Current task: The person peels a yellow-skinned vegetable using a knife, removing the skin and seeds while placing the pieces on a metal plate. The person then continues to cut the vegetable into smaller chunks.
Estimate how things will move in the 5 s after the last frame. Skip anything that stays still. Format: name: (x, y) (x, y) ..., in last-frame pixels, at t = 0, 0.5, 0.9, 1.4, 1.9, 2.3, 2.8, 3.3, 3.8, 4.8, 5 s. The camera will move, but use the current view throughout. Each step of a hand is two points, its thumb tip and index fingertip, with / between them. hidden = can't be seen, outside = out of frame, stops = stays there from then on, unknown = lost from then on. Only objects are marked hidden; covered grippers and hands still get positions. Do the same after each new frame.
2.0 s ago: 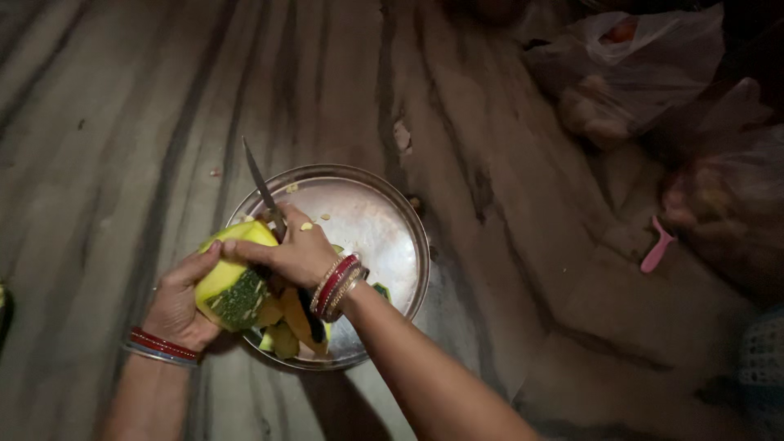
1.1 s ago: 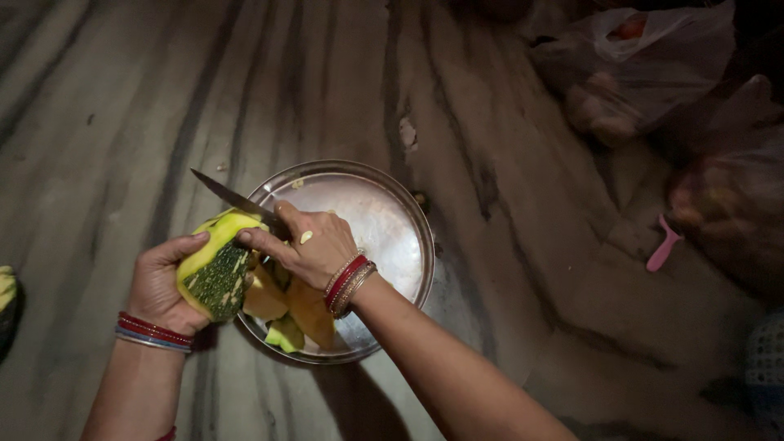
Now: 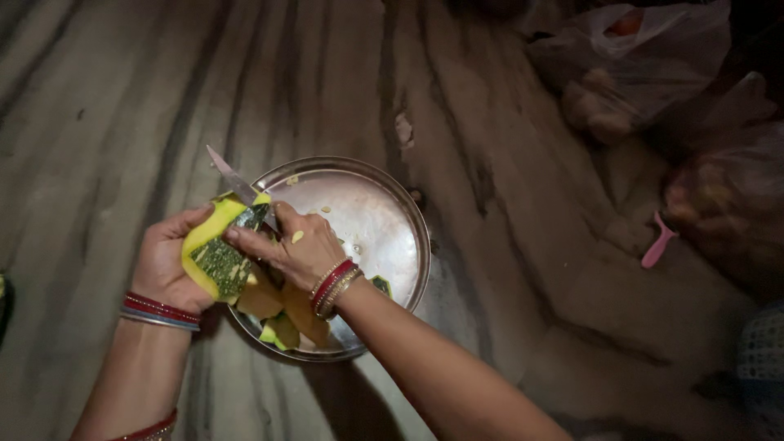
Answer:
kitchen knife: (246, 192) (238, 207) (247, 206) (224, 233) (257, 218) (264, 204) (247, 213) (243, 218) (248, 215) (232, 235) (230, 229)
broad pumpkin slice: (225, 250) (229, 243) (236, 240) (238, 231) (219, 248) (228, 245) (230, 244) (230, 243) (233, 234) (218, 207) (209, 211)
left hand: (207, 206)/(234, 200) (214, 203)/(242, 200) (223, 202)/(250, 197) (228, 192)/(268, 188) (196, 212)/(229, 201) (208, 209)/(243, 199) (207, 202)/(255, 196) (204, 204)/(251, 197) (206, 202)/(256, 192) (192, 192)/(187, 182) (170, 199)/(211, 179)
right hand: (230, 238)/(277, 237) (249, 221)/(268, 248) (230, 262)/(262, 239) (241, 250)/(269, 271) (235, 245)/(271, 258) (217, 258)/(283, 235) (222, 251)/(258, 243) (235, 240)/(270, 272) (221, 266)/(284, 224) (234, 251)/(261, 286) (241, 249)/(248, 282)

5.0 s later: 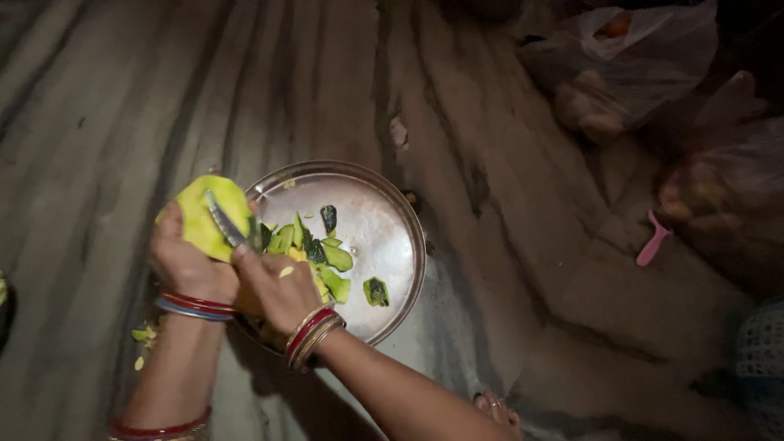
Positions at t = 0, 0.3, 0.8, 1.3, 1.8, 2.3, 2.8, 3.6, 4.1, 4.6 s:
kitchen knife: (232, 233) (256, 221) (253, 213) (257, 220) (239, 230) (230, 232) (233, 233) (241, 233) (224, 268) (237, 225)
broad pumpkin slice: (211, 216) (218, 240) (223, 250) (224, 251) (224, 253) (225, 248) (230, 246) (222, 234) (230, 235) (214, 227)
left hand: (173, 204)/(212, 184) (176, 213)/(210, 194) (192, 212)/(226, 202) (199, 219)/(252, 203) (202, 224)/(252, 203) (201, 225)/(245, 206) (211, 220)/(253, 204) (207, 221)/(236, 203) (208, 214)/(241, 206) (195, 206)/(226, 192)
right hand: (242, 252)/(250, 285) (257, 238)/(268, 274) (234, 252)/(277, 243) (237, 257)/(267, 253) (240, 252)/(263, 271) (218, 291)/(264, 253) (231, 270)/(267, 268) (241, 276)/(270, 279) (239, 286)/(261, 302) (227, 253)/(257, 264)

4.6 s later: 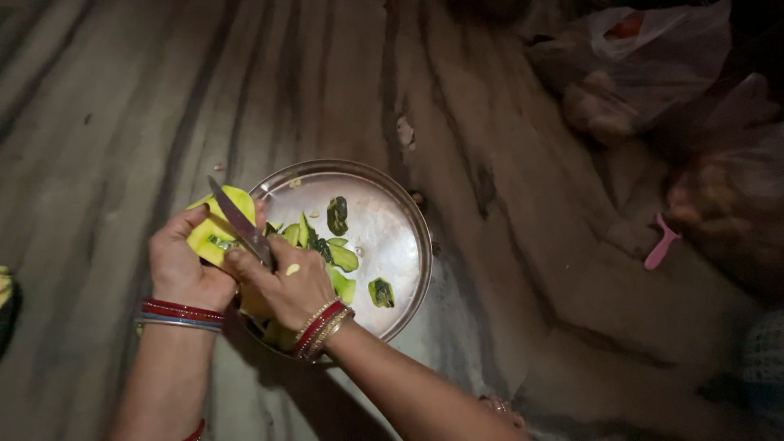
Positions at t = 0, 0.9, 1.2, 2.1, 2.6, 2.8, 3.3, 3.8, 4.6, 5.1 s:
kitchen knife: (244, 228) (245, 233) (249, 229) (268, 234) (253, 237) (244, 244) (235, 262) (328, 215) (337, 213) (351, 219)
broad pumpkin slice: (220, 229) (211, 226) (204, 221) (208, 241) (219, 249) (219, 247) (226, 236) (218, 226) (286, 240) (320, 270)
left hand: (202, 208)/(233, 195) (185, 211)/(207, 200) (196, 218)/(184, 206) (163, 220)/(206, 203) (196, 223)/(229, 209) (196, 224)/(228, 211) (198, 217)/(228, 211) (243, 236)/(205, 208) (305, 250)/(274, 208) (274, 243)/(250, 205)
right hand: (233, 256)/(263, 267) (234, 251)/(271, 287) (247, 245)/(258, 285) (290, 238)/(294, 289) (245, 259)/(273, 279) (238, 268)/(280, 289) (235, 276)/(276, 297) (314, 234)/(330, 250) (342, 208)/(316, 236) (333, 250)/(336, 257)

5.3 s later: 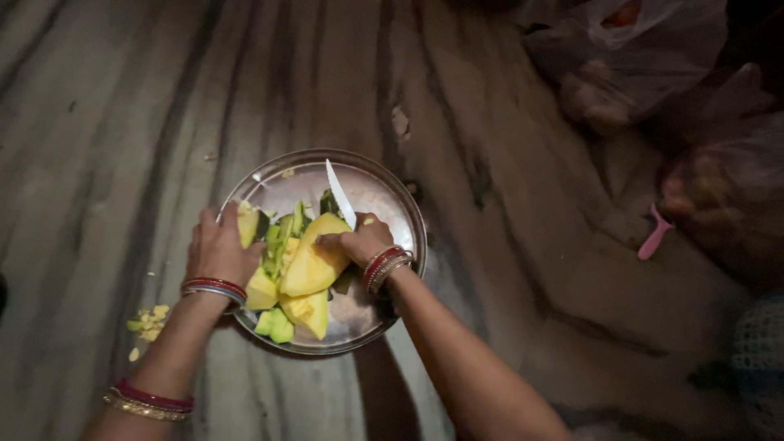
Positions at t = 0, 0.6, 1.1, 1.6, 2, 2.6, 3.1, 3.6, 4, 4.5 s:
kitchen knife: (344, 206) (373, 194) (279, 250) (290, 249) (334, 201) (329, 189) (357, 196) (362, 183) (345, 195) (337, 202)
broad pumpkin slice: (315, 256) (356, 244) (363, 252) stops
pointed yellow pumpkin wedge: (307, 311) (307, 311) (307, 311) (303, 296) (312, 259) (322, 270) stops
small yellow pumpkin chunk: (260, 289) (260, 289) (259, 288) (247, 249) (225, 251) (255, 256) (250, 260) (241, 254) stops
left hand: (265, 244)/(236, 201) (265, 233)/(254, 209) (258, 313)/(256, 260) (260, 259)/(244, 236) (189, 233)/(232, 222) (279, 259)/(259, 239) (257, 245)/(250, 238) (145, 225)/(134, 218) (126, 231)/(114, 222) (110, 225)/(96, 214)
right hand: (322, 241)/(343, 231) (355, 229)/(374, 216) (294, 277)/(304, 249) (287, 303)/(315, 259) (316, 248)/(320, 251) (318, 235)/(342, 211) (342, 221)/(364, 210) (345, 211)/(370, 198) (331, 221)/(350, 222) (326, 227)/(344, 224)

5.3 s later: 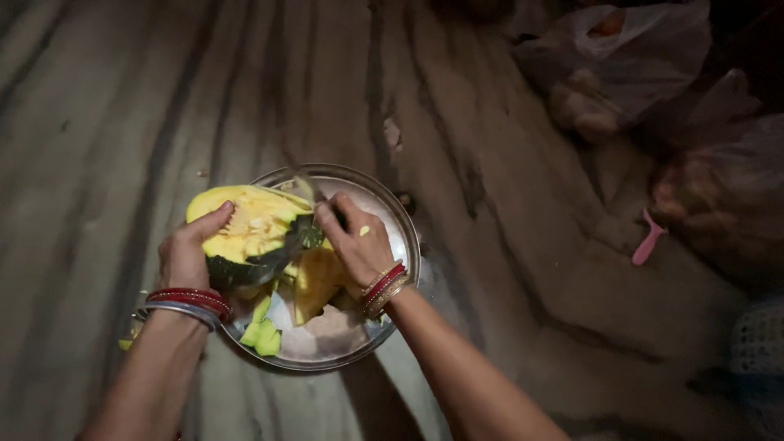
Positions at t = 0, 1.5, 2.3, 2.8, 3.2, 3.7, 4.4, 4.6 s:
kitchen knife: (315, 192) (266, 217) hidden hidden hidden hidden (318, 250) (316, 248)
large green-skinned pumpkin section: (247, 233) (239, 234) (272, 254) (271, 284) (281, 282) (275, 282) (288, 289) (289, 287)
left hand: (224, 204)/(239, 205) (215, 226)/(221, 213) (287, 231)/(210, 214) (320, 266)/(291, 225) (327, 254)/(297, 215) (322, 240)/(282, 204) (308, 241)/(273, 216) (308, 240)/(279, 216)
right hand: (322, 212)/(330, 213) (260, 258)/(298, 266) (315, 289)/(299, 256) (301, 279)/(312, 299) (303, 264)/(323, 294) (305, 249)/(332, 277) (300, 258)/(336, 263) (300, 255)/(332, 266)

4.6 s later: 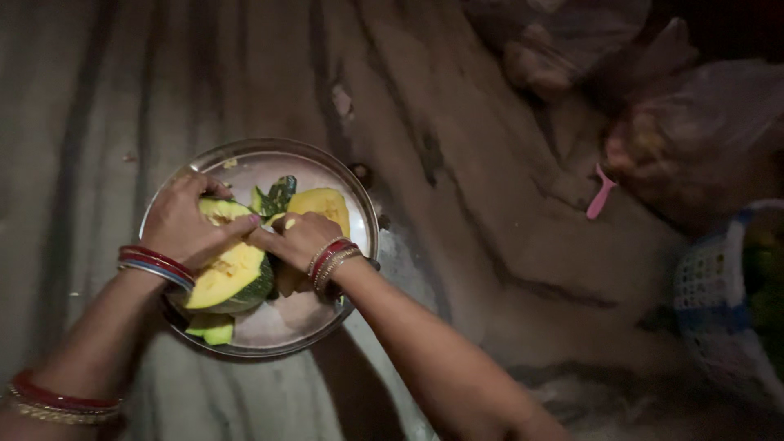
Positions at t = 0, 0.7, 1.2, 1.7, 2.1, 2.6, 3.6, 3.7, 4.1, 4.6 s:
kitchen knife: (267, 229) hidden hidden (222, 222) (178, 178) (203, 184) (207, 183) (207, 182) (200, 184) (200, 192)
large green-skinned pumpkin section: (229, 272) (200, 260) (206, 319) (200, 341) stops
dark green pumpkin end piece: hidden hidden (188, 230) (142, 219) (169, 217) (165, 230) (175, 229) stops
left hand: (256, 221)/(222, 198) (232, 200)/(195, 177) (227, 243)/(158, 209) (159, 191)/(148, 206) (130, 188)/(140, 218) (115, 181)/(159, 191) (146, 187)/(172, 182) (149, 188)/(170, 184) (152, 187)/(168, 183) (146, 183)/(176, 185)
right hand: (247, 238)/(288, 247) (229, 213)/(252, 211) (222, 253)/(259, 241) (220, 236)/(265, 248) (186, 199)/(193, 214) (194, 196)/(184, 235) (217, 216)/(199, 192) (210, 208)/(211, 207) (211, 192)/(224, 230) (198, 221)/(180, 196)

